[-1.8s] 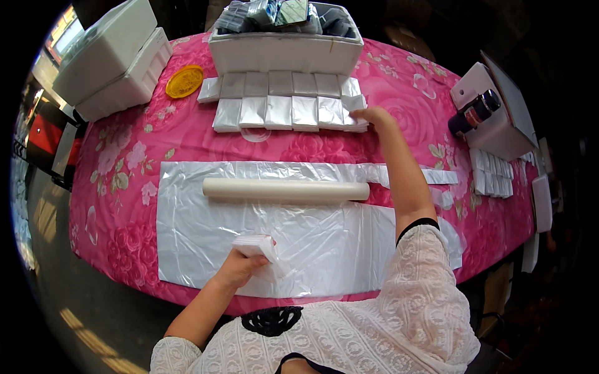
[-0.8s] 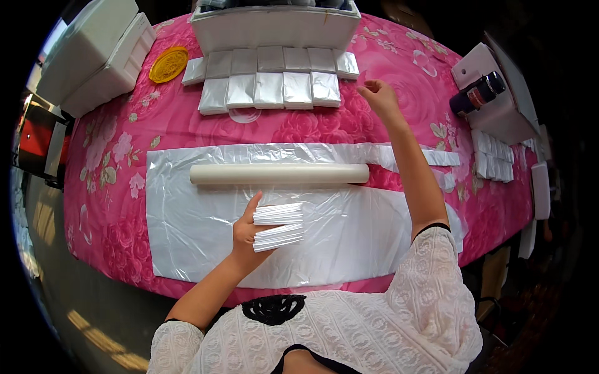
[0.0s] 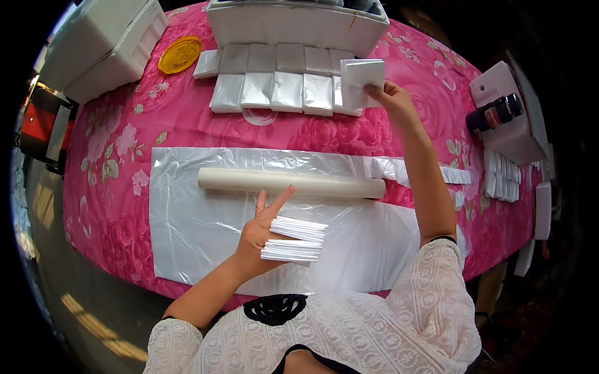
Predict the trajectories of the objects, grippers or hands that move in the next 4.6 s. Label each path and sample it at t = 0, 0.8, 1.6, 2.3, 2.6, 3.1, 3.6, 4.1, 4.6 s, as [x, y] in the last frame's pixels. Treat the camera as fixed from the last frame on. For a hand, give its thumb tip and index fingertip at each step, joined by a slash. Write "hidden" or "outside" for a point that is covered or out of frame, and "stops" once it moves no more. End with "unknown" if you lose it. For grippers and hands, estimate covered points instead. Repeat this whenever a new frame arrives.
stack of folded white plastic bags: [291, 251] [281, 260] [307, 280] [299, 291] [285, 286] [259, 276] [242, 284] [268, 301] [333, 289]
stack of folded white plastic bags: [299, 229] [287, 239] [316, 258] [309, 269] [291, 266] [263, 257] [248, 265] [277, 286] [343, 272]
stack of folded white plastic bags: [361, 82] [283, 215] [313, 232] [309, 246] [291, 242] [260, 235] [248, 245] [284, 274] [352, 254]
stack of folded white plastic bags: [344, 101] [344, 101] [308, 186] [287, 222] [271, 222] [241, 217] [236, 230] [285, 267] [364, 243]
stack of folded white plastic bags: [341, 56] [341, 56] [341, 56] [341, 56] [341, 56] [346, 64] [379, 129] [466, 251] [481, 205]
left hand: [301, 253]/[304, 241] [297, 261]/[298, 253] [307, 271]/[317, 270] [296, 283]/[307, 278] [284, 279]/[293, 270] [260, 267]/[265, 260] [256, 275]/[257, 266] [289, 299]/[285, 286] [346, 284]/[351, 275]
right hand: [365, 87]/[363, 86] [357, 106]/[363, 105] [309, 204]/[310, 182] [301, 245]/[294, 223] [354, 79]/[358, 80] [346, 56]/[352, 63] [388, 126]/[375, 126] [470, 245]/[463, 240] [481, 204]/[478, 202]

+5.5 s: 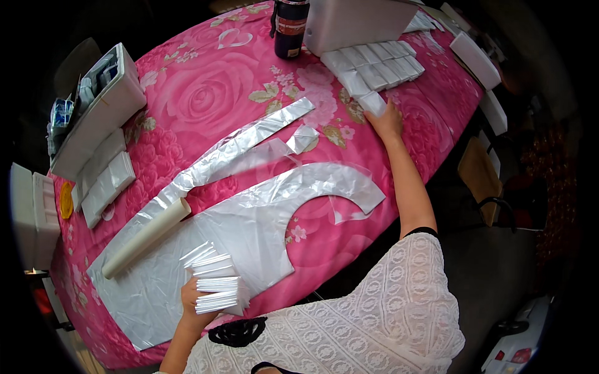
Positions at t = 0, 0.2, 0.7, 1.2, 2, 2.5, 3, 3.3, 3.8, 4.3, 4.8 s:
stack of folded white plastic bags: [218, 302] [218, 300] [219, 300] [221, 301] [225, 307] [228, 307] [231, 307] [233, 307] [232, 307] [234, 307] [224, 302]
stack of folded white plastic bags: [217, 285] [217, 284] [218, 284] [220, 284] [225, 289] [227, 291] [231, 291] [232, 290] [233, 291] [234, 291] [232, 286]
stack of folded white plastic bags: [212, 267] [213, 266] [213, 267] [215, 266] [220, 272] [222, 274] [226, 274] [227, 273] [228, 273] [229, 274] [231, 269]
stack of folded white plastic bags: [198, 253] [198, 253] [198, 254] [199, 255] [203, 260] [205, 261] [209, 262] [210, 261] [210, 261] [211, 261] [224, 256]
left hand: [228, 297]/[226, 288] [228, 296]/[226, 287] [226, 295]/[225, 287] [227, 296]/[227, 288] [231, 302]/[231, 294] [233, 304]/[234, 295] [235, 304]/[236, 296] [237, 304]/[238, 296] [237, 302]/[238, 296] [238, 304]/[238, 297] [245, 305]/[237, 288]
right hand: [364, 114]/[390, 99] [360, 105]/[386, 88] [356, 94]/[368, 76] [353, 99]/[375, 79] [367, 117]/[397, 111] [367, 110]/[390, 96] [364, 112]/[378, 101] [366, 111]/[380, 101] [367, 110]/[378, 100] [368, 106]/[382, 99] [256, 264]/[239, 244]

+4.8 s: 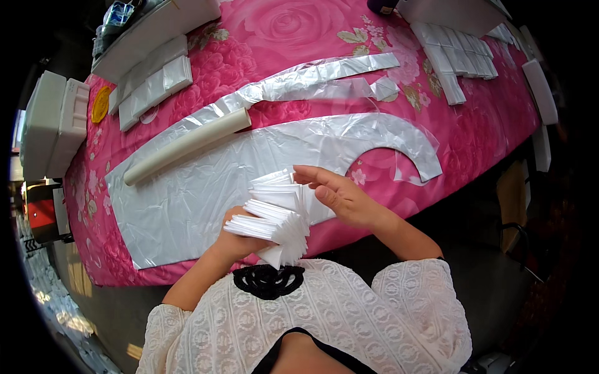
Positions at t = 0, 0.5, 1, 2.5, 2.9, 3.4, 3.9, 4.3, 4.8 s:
stack of folded white plastic bags: [257, 231] [252, 231] [258, 222] [283, 211] [283, 204] [282, 200] [281, 197] [275, 188] [286, 182]
stack of folded white plastic bags: [271, 214] [263, 214] [265, 208] [296, 197] [298, 192] [295, 192] [292, 190] [294, 183] [314, 173]
stack of folded white plastic bags: [276, 195] [271, 198] [273, 191] [302, 177] [306, 172] [470, 91] [458, 88] [464, 87] [464, 87]
stack of folded white plastic bags: [273, 180] [284, 187] [451, 133] [461, 119] stops
left hand: [279, 239]/[276, 218] [263, 242]/[266, 206] [265, 230]/[269, 191] [297, 221]/[297, 199] [295, 217]/[297, 191] [295, 210]/[296, 186] [294, 206]/[292, 186] [293, 196]/[290, 176] [294, 180]/[296, 163]
right hand: [316, 192]/[297, 169] [289, 211]/[289, 180] [459, 135]/[453, 128] [334, 203]/[322, 180] [320, 196]/[311, 182] [480, 97]/[475, 94] [464, 93]/[462, 92] [439, 86]/[441, 76] [325, 186]/[321, 157]

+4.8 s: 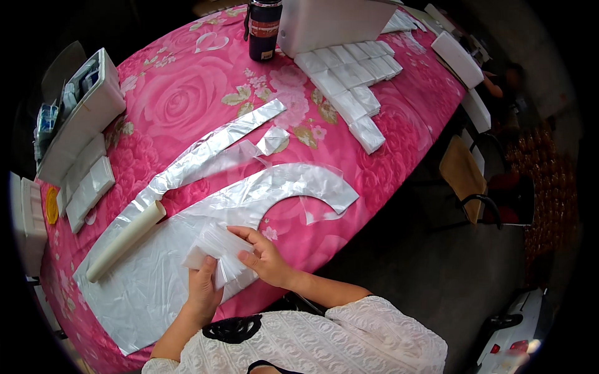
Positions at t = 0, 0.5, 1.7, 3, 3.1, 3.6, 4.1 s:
stack of folded white plastic bags: [206, 258] [201, 255] [218, 264] [213, 263] [213, 264] [226, 235] [384, 90]
stack of folded white plastic bags: [227, 243] [227, 238] [398, 125] [383, 125] stops
left hand: [209, 256]/[212, 237] [197, 251]/[213, 237] [209, 260]/[216, 236] [204, 260]/[210, 240] [204, 261]/[209, 240] [228, 231]/[224, 209] [234, 252]/[223, 225]
right hand: [236, 254]/[230, 227] [233, 266]/[239, 225] [411, 127]/[411, 120] [402, 125]/[404, 130] [403, 126]/[404, 128] [239, 261]/[240, 215] [385, 95]/[384, 95]

